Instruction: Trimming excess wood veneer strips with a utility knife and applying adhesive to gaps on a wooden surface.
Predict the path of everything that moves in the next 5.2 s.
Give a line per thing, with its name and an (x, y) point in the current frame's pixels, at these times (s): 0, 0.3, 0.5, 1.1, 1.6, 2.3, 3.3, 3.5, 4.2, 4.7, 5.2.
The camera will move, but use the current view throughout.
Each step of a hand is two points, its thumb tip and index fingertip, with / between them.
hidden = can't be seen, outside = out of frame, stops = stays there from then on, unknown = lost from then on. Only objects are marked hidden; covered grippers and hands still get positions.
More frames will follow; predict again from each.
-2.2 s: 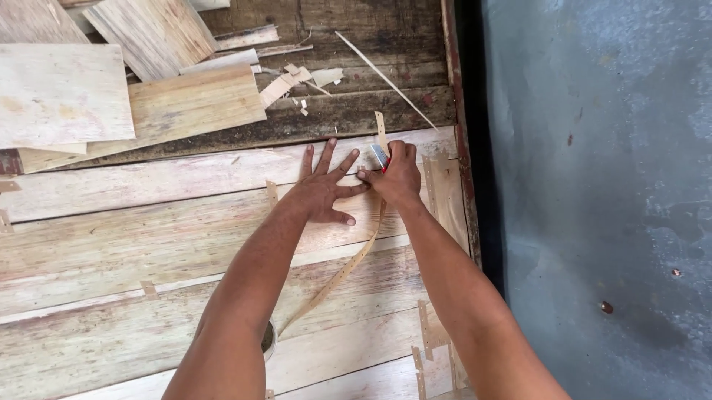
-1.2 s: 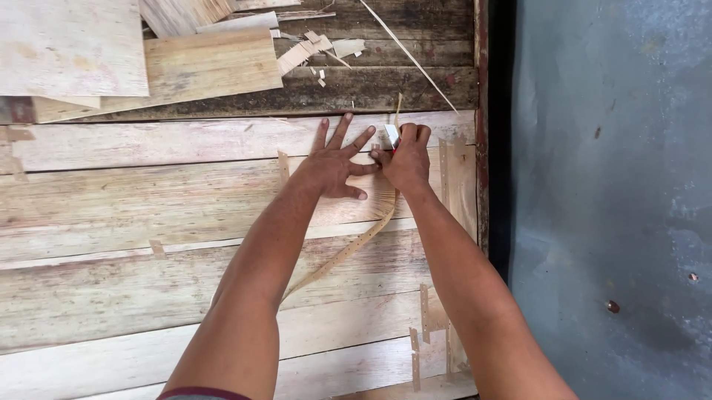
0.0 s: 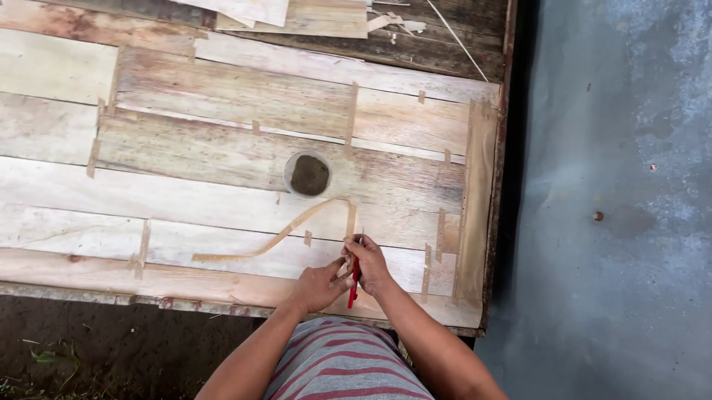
red utility knife: (355, 276) (347, 270) (334, 258) (301, 235) (284, 221) (278, 243) (301, 216) (305, 219) (304, 218) (267, 207) (265, 201)
long brown paper tape strip: (303, 217) (297, 225) (268, 255) (191, 266) (199, 260) (165, 243) (164, 241) (159, 246) (150, 249) (197, 263) (193, 258)
clear plastic cup with brown contents: (308, 174) (308, 174) (308, 174) (308, 174) (293, 164) (242, 142) stops
left hand: (355, 282)/(347, 261) (305, 289)/(308, 268) (251, 279)/(252, 256) (243, 211)/(243, 193) (248, 183)/(245, 173) (273, 218)/(281, 193) (288, 227)/(288, 192) (288, 229)/(289, 193) (284, 219)/(286, 191) (230, 182)/(240, 151) (227, 179)/(252, 153)
right hand: (345, 240)/(349, 241) (349, 231)/(354, 232) (342, 218)/(348, 221) (303, 195)/(328, 195) (286, 183)/(298, 178) (289, 206)/(291, 211) (297, 216)/(302, 195) (303, 220)/(308, 195) (296, 196)/(299, 195) (252, 174)/(257, 184) (251, 171)/(254, 180)

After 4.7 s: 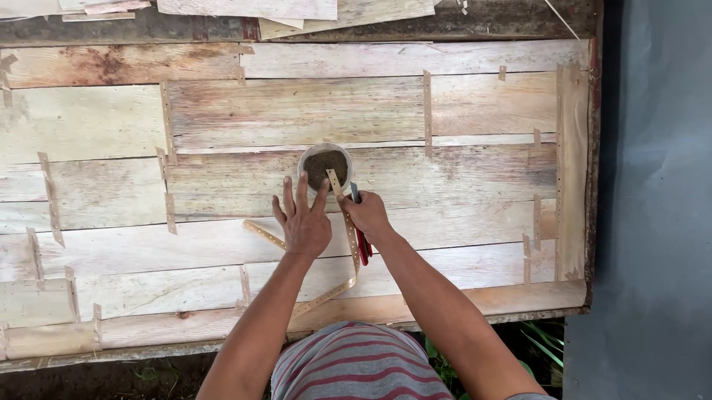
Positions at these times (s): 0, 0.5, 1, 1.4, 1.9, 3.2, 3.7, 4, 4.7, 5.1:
red utility knife: (362, 231) (362, 228) (398, 263) (409, 264) (416, 264) (438, 271) (451, 230) (454, 234) (420, 205) (423, 201)
long brown paper tape strip: (311, 303) (311, 302) (330, 291) (339, 286) (352, 283) (280, 296) (274, 302) stops
left hand: (322, 215)/(327, 181) (317, 211)/(334, 177) (356, 224)/(374, 202) (374, 235)/(390, 209) (403, 234)/(408, 214) (405, 229)/(410, 219) (402, 230)/(407, 222) (403, 229)/(407, 223) (400, 229)/(399, 229) (397, 235)/(397, 234)
right hand: (339, 200)/(344, 208) (341, 199)/(344, 207) (389, 233)/(390, 236) (399, 231)/(399, 234) (404, 229)/(404, 233) (422, 229)/(422, 241) (415, 219)/(416, 219) (418, 223)/(420, 223) (406, 210)/(420, 210) (402, 201)/(420, 207)

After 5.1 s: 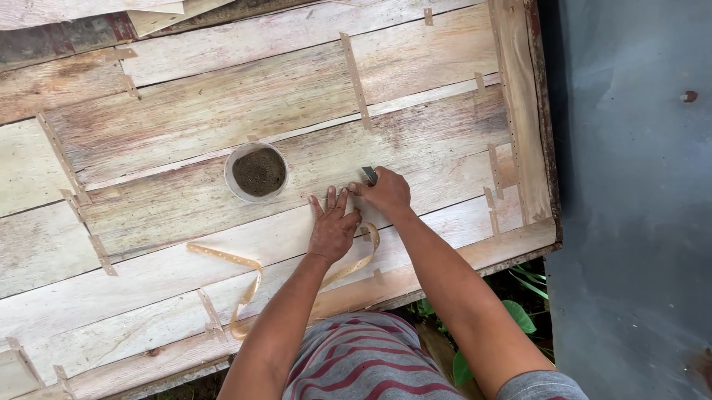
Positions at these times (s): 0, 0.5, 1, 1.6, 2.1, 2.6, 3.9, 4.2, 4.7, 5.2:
red utility knife: (374, 180) (370, 181) (365, 180) (422, 198) (448, 188) (436, 195) (384, 215) (356, 236) (317, 281) (278, 328)
long brown paper tape strip: (236, 320) (235, 319) (237, 315) (237, 315) (239, 312) (238, 324) (246, 333) (240, 334) (264, 349) (214, 362)
left hand: (357, 220)/(358, 218) (356, 225)/(359, 222) (358, 226)/(359, 223) (355, 225)/(357, 224) (355, 226)/(355, 226) (357, 227)/(354, 225) (355, 208)/(358, 207) (324, 194)/(328, 188) (262, 226)/(252, 215) (210, 300)/(211, 295)
right hand: (351, 185)/(373, 186) (357, 189)/(372, 184) (351, 189)/(368, 183) (409, 173)/(418, 177) (431, 166)/(444, 171) (420, 173)/(435, 172) (360, 187)/(369, 189) (346, 189)/(339, 202) (297, 246)/(300, 248) (268, 288)/(272, 288)

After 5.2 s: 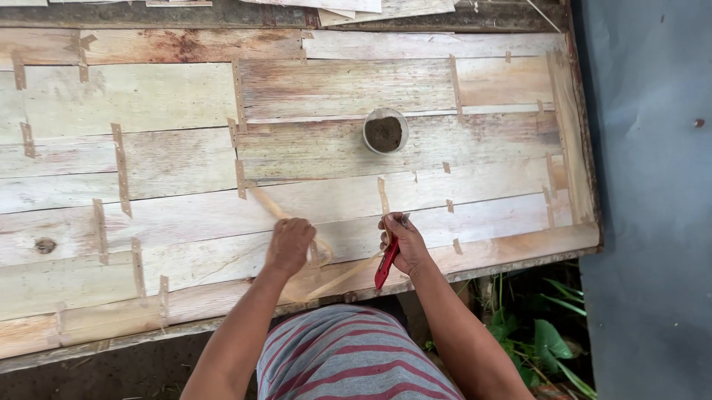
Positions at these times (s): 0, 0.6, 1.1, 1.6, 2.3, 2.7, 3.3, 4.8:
red utility knife: (388, 256) (373, 253) (387, 224) (384, 207) (346, 210) (351, 217) (348, 212) (395, 282)
long brown paper tape strip: (314, 291) (288, 295) (327, 262) (336, 230) (297, 246) (295, 244) (298, 244) (360, 274)
clear plastic cup with brown contents: (385, 132) (385, 132) (386, 133) (374, 137) (309, 145) stops
left hand: (309, 242)/(311, 238) (228, 232)/(217, 205) (370, 156)/(357, 159) (353, 150)/(354, 156) (289, 185)/(285, 173) (302, 179)/(309, 147) (310, 179)/(317, 152) (372, 244)/(377, 215)
right hand: (387, 217)/(389, 219) (377, 212)/(379, 215) (392, 185)/(392, 188) (385, 169)/(386, 173) (332, 174)/(333, 177) (328, 183)/(330, 188) (328, 177)/(328, 185) (399, 247)/(400, 251)

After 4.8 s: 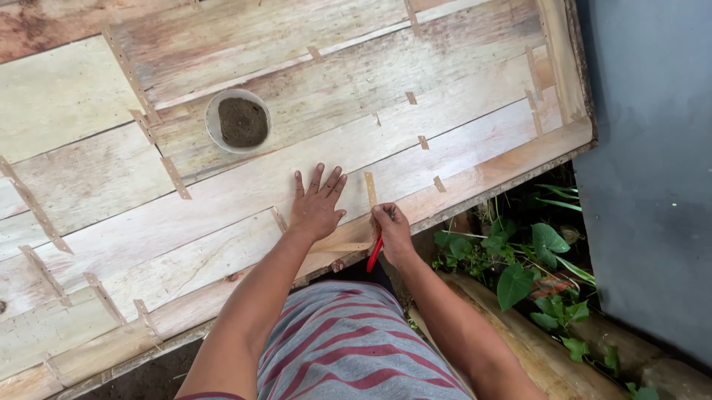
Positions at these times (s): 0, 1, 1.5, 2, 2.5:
long brown paper tape strip: (339, 247) (346, 252) (356, 229) (368, 221) (370, 221)
left hand: (345, 211)/(343, 177) (350, 216)/(343, 179) (348, 217)/(346, 173) (352, 218)/(355, 177) (355, 212)/(359, 179)
right hand: (374, 207)/(376, 211) (371, 205)/(372, 209) (361, 198)/(362, 201) (363, 198)/(364, 203) (367, 200)/(368, 203)

